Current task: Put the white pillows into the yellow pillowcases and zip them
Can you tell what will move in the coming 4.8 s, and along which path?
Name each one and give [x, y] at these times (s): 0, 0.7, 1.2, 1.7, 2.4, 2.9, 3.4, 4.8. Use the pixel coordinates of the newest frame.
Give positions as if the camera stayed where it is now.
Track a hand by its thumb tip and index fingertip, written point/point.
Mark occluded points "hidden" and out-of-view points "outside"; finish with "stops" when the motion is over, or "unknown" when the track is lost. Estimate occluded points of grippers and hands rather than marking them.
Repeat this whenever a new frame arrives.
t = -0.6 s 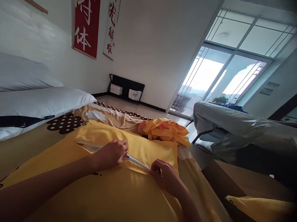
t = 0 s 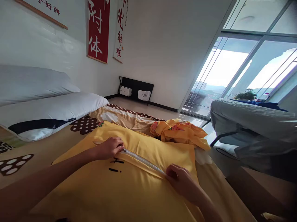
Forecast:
pillow in yellow rabbit-print pillowcase: [128, 178] [123, 176] [121, 177] [125, 177] [126, 178] [127, 178] [127, 178] [123, 178]
left hand: [124, 146]/[121, 152] [115, 143]/[112, 148] [100, 142]/[96, 146] [94, 138]/[90, 143] [92, 140]/[87, 144] [94, 143]/[92, 147] [92, 139]/[91, 142] [89, 145]/[90, 145]
right hand: [167, 175]/[169, 179] [122, 150]/[121, 151] [113, 158]/[110, 152] [104, 165]/[101, 159] [105, 166]/[102, 163] [105, 167]/[102, 162] [105, 169]/[102, 163] [147, 161]/[144, 159]

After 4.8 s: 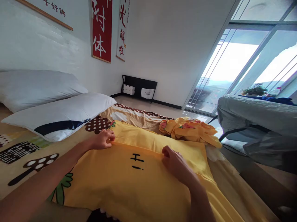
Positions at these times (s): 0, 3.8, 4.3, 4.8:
pillow in yellow rabbit-print pillowcase: [146, 174] [148, 166] [146, 171] [146, 169]
left hand: [109, 144]/[110, 144] [155, 135]/[152, 133] [125, 129]/[125, 128] [146, 132]/[148, 125]
right hand: [167, 159]/[163, 157] [153, 136]/[153, 135] [186, 145]/[185, 146] unknown

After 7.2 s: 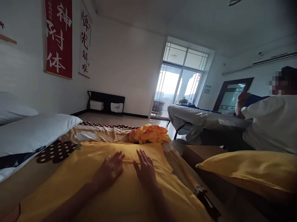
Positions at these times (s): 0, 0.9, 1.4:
right hand: [136, 164]/[138, 153] [176, 196]/[170, 185] [145, 167]/[144, 160]

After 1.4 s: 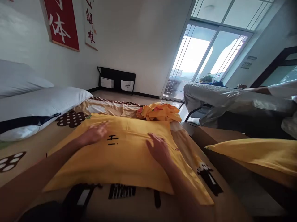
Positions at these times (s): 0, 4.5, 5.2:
left hand: [104, 130]/[106, 122] [121, 131]/[124, 123] unknown
right hand: [149, 139]/[149, 134] [139, 132]/[141, 124] unknown

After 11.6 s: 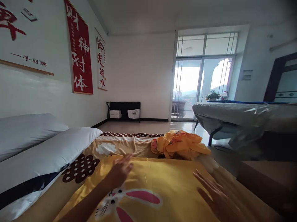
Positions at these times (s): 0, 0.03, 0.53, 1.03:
pillow in yellow rabbit-print pillowcase: [148, 197] [148, 198] [148, 205] [149, 210]
left hand: [130, 167]/[133, 158] [138, 167]/[141, 158] [130, 183]/[133, 173] [129, 174]/[135, 162]

